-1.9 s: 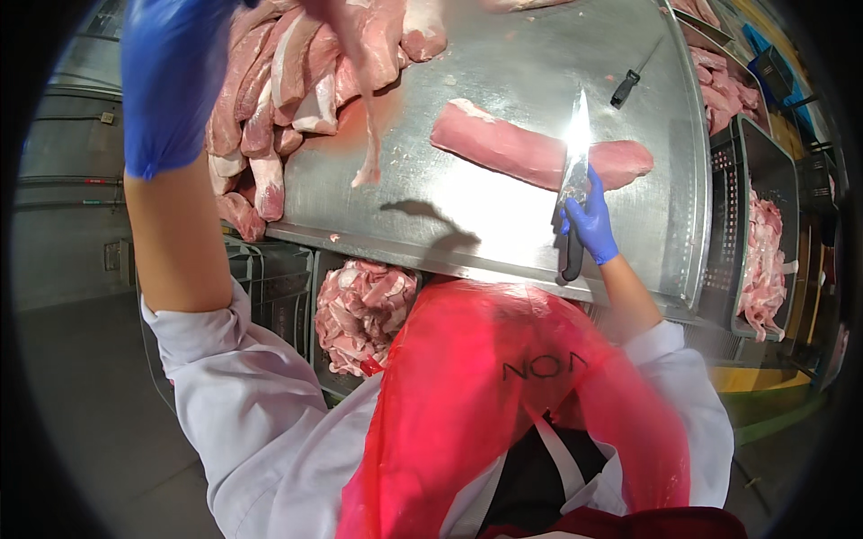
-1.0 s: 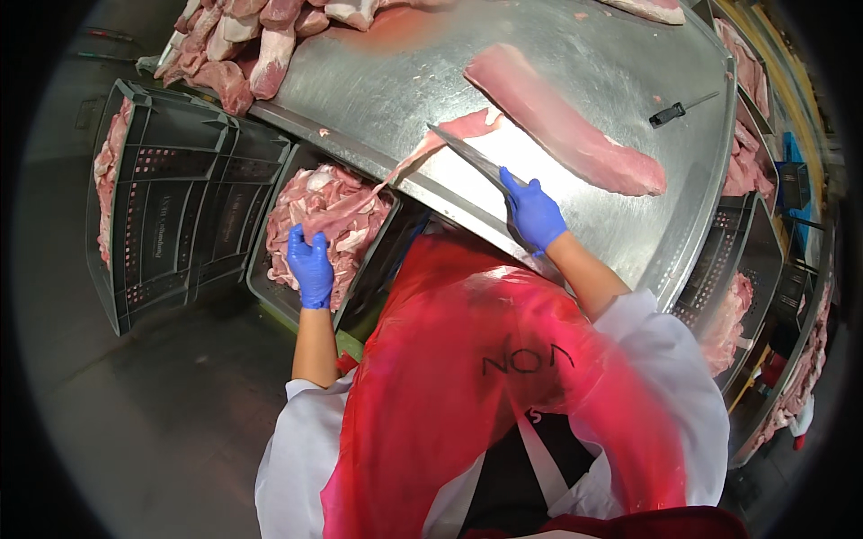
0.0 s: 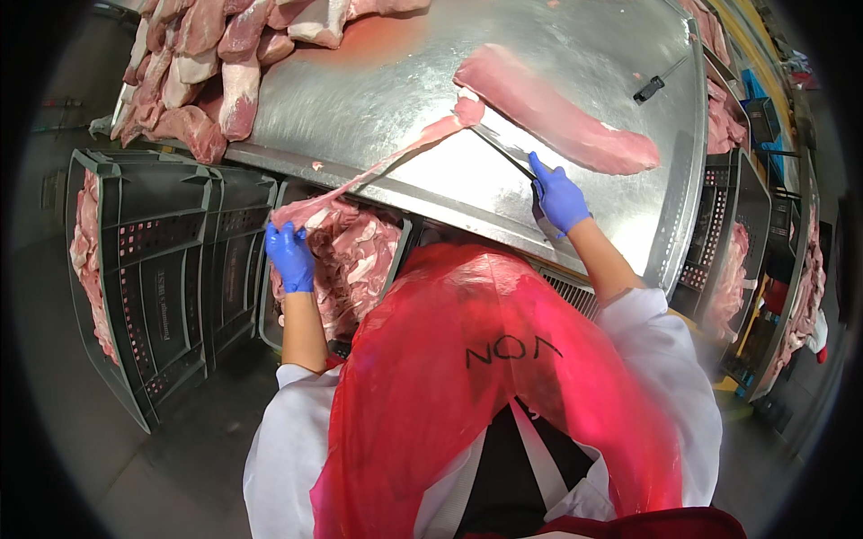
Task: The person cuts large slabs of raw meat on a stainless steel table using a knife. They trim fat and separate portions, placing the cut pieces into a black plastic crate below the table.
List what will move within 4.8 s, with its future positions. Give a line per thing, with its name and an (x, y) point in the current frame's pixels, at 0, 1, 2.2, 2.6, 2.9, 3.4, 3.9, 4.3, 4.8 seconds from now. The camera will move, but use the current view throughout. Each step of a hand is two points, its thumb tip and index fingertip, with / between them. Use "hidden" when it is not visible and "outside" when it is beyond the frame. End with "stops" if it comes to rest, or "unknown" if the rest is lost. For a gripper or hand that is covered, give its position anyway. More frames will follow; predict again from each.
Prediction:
large black-handled knife: (526, 163) (459, 116) (582, 226) (472, 160) (455, 143) (592, 223) (638, 256) (638, 168) (623, 129)
thin sinewy meat strip: (378, 167) (440, 133) (390, 162) (374, 163) (345, 166) (803, 304) hidden hidden hidden
small meat offcut: (469, 108) hidden (562, 168) (562, 168) (562, 168) (562, 168) (562, 168) (463, 134) hidden
left hand: (289, 224)/(283, 212) (430, 157)/(427, 151) (362, 182)/(352, 176) (416, 160)/(415, 153) (386, 152)/(390, 152) (798, 290)/(807, 293) (468, 104)/(455, 94) (438, 145)/(456, 137) (457, 87)/(449, 59)
right hand: (538, 183)/(534, 157) (475, 141)/(472, 113) (601, 234)/(589, 239) (482, 171)/(471, 139) (486, 172)/(458, 124) (593, 230)/(604, 196) (635, 279)/(645, 253) (635, 192)/(648, 165) (617, 129)/(640, 125)

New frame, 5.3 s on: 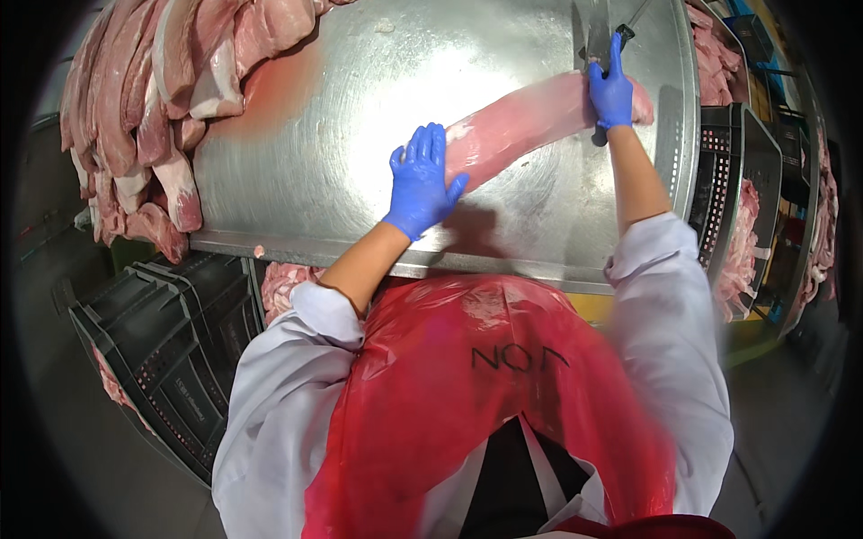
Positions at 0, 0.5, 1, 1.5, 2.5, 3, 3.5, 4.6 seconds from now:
large black-handled knife: (599, 57) (500, 173) (566, 210) (479, 199) (458, 188) (449, 225) (490, 269) (514, 311)
trimmed pink pork loin: (529, 119) (520, 125) (521, 127) (517, 131) (517, 141) (517, 135) (517, 135) (524, 154)
small fatty meat scrap: hidden hidden hidden hidden (434, 165) (310, 265) hidden hidden
left hand: (461, 175)/(437, 128) (350, 179)/(332, 156) (474, 145)/(461, 138) (451, 139)/(444, 145) (443, 168)/(439, 172) (294, 278)/(292, 276) (304, 213)/(297, 207) (430, 191)/(426, 200)
right hand: (591, 65)/(617, 39) (500, 187)/(508, 140) (558, 233)/(580, 179) (482, 218)/(489, 167) (469, 213)/(467, 166) (458, 239)/(447, 187) (501, 295)/(500, 240) (517, 323)/(515, 275)

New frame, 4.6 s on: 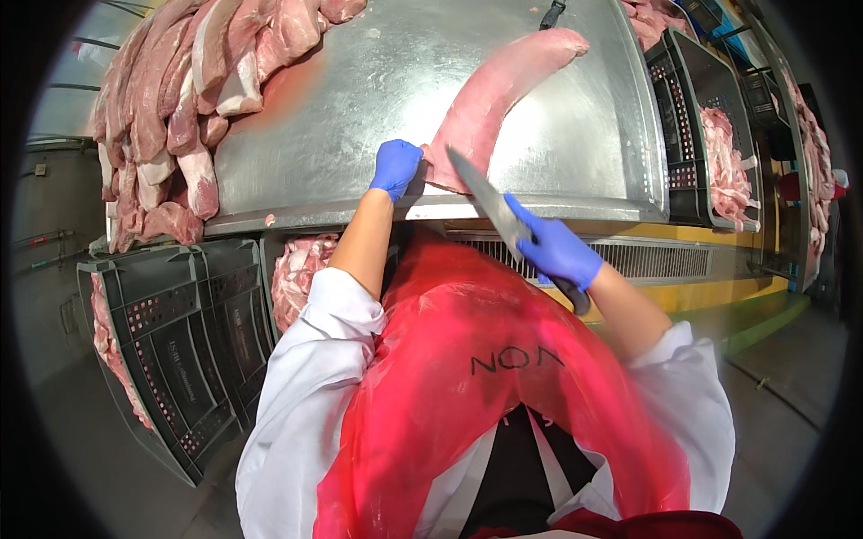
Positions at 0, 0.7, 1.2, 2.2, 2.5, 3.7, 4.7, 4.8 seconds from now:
large black-handled knife: (512, 229) (499, 160) (455, 181) (604, 230) (627, 196) (549, 96) (532, 148) (532, 127)
trimmed pink pork loin: (491, 94) (497, 86) (495, 86) (499, 105) (512, 100) (512, 104) (514, 90) (514, 90)
small pink meat scrap: hidden hidden hidden hidden hidden hidden (492, 28) (449, 43)
left hand: (421, 149)/(419, 158) (382, 175)/(378, 172) (418, 173)/(412, 173) (497, 111)/(477, 93) (506, 65)/(514, 70) (516, 69)/(511, 74) (485, 27)/(486, 36) (434, 47)/(430, 57)
right hand: (518, 239)/(506, 195) (505, 175)/(503, 134) (466, 198)/(462, 168) (596, 262)/(619, 232) (621, 218)/(638, 188) (553, 98)/(546, 73) (550, 159)/(531, 125) (544, 142)/(530, 109)

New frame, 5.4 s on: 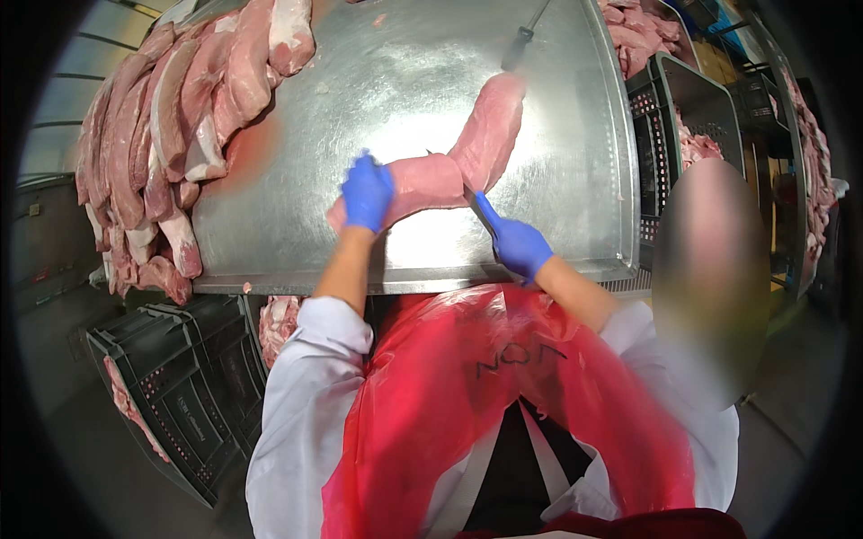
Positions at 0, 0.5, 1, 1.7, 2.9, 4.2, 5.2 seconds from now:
large black-handled knife: (476, 206) (484, 216) (584, 227) (543, 173) (546, 116) (453, 102) (466, 119)
trimmed pink pork loin: (458, 172) (492, 135) (492, 135) outside hidden hidden hidden
cut half of pork loin: hidden (390, 164) outside hidden hidden hidden hidden
fat-capped pork loin: (291, 34) (291, 34) (291, 34) (291, 34) (405, 126) (398, 159) (412, 157)
left hand: (394, 172)/(371, 156) (371, 189)/(353, 160) (556, 33)/outside outside (385, 192)/(378, 153) (406, 85)/(390, 55) (423, 86)/(400, 51)
right hand: (505, 237)/(482, 193) (525, 255)/(497, 213) (591, 260)/(598, 224) (545, 197)/(557, 162) (538, 139)/(554, 109) (452, 107)/(460, 84) (467, 123)/(461, 93)

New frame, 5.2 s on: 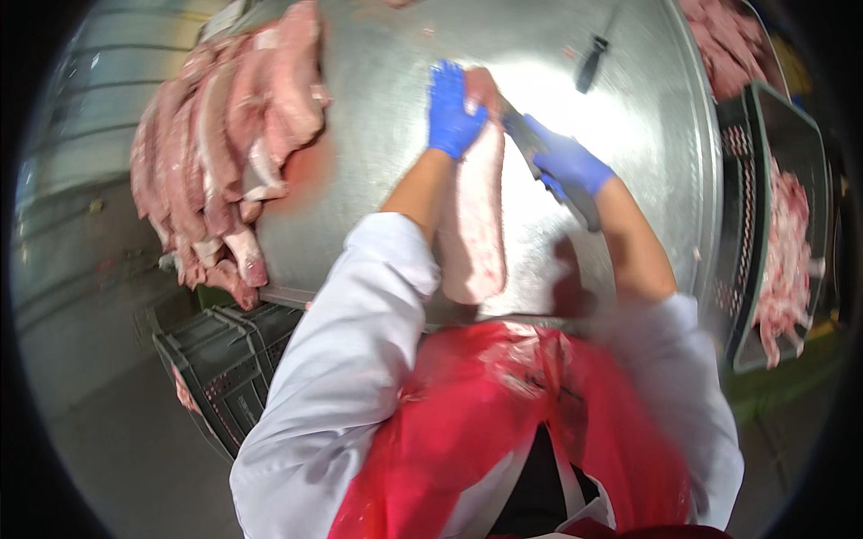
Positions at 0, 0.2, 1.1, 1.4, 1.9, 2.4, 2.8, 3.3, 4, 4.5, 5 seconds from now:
large black-handled knife: (533, 150) (524, 199) (514, 266) (552, 340) (651, 324) (661, 301) (677, 292) (650, 231) (610, 181) (582, 222) (580, 264)
fat-capped pork loin: (475, 189) (477, 199) (466, 188) (471, 186) (501, 194) (468, 169) (496, 199) (517, 212) (513, 217) (515, 228) (494, 209)
left hand: (484, 106)/(454, 66) (491, 111)/(460, 69) (482, 147)/(459, 103) (495, 152)/(446, 110) (469, 154)/(442, 120) (465, 190)/(465, 154) (463, 215)/(457, 204) (572, 137)/(562, 128) (583, 152)/(580, 149) (582, 150)/(572, 151) (477, 97)/(472, 105)
right hand: (533, 157)/(527, 117) (521, 202)/(524, 152) (512, 280)/(515, 233) (569, 364)/(559, 322) (642, 349)/(670, 308) (655, 316)/(679, 276) (666, 314)/(692, 276) (644, 248)/(665, 209) (606, 195)/(623, 158) (574, 235)/(594, 192) (583, 291)/(593, 239)

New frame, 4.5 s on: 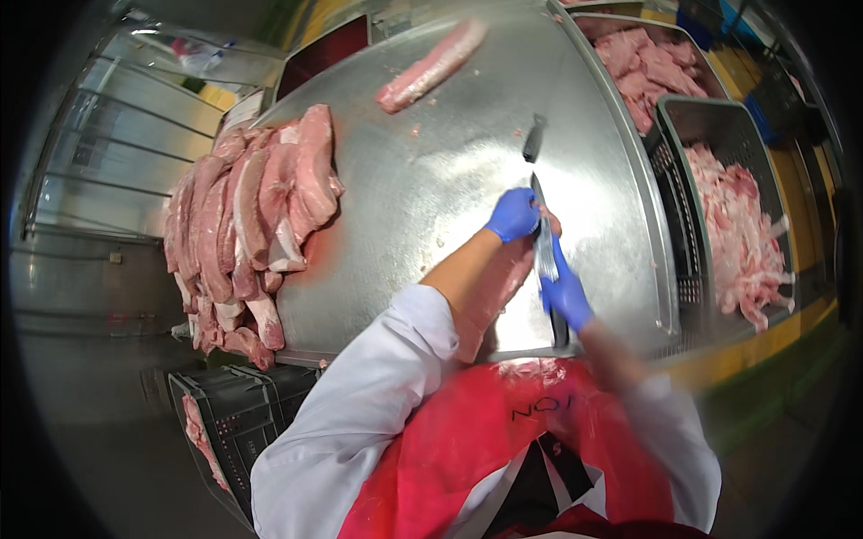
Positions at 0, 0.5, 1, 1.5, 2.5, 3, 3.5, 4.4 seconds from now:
large black-handled knife: (547, 263) (549, 294) (508, 222) (502, 324) (429, 353) (412, 389) (402, 230) (463, 281)
fat-capped pork loin: (499, 283) (481, 270) (481, 270) (481, 270) (481, 270) (481, 270) (415, 281) (443, 266)
long flat meat strip: hidden (468, 201) (491, 209) (457, 256) (289, 373) (259, 412) hidden hidden
left hand: (539, 205)/(532, 208) (455, 177)/(452, 184) (485, 211)/(487, 207) (449, 211)/(456, 206) (229, 386)/(222, 367) (189, 443)/(178, 430) (409, 331)/(379, 307) (396, 335)/(377, 321)
right hand: (542, 274)/(555, 237) (555, 315)/(556, 273) (507, 235)/(511, 198) (509, 334)/(490, 298) (435, 358)/(412, 327) (429, 392)/(394, 374) (411, 231)/(389, 207) (468, 282)/(444, 265)

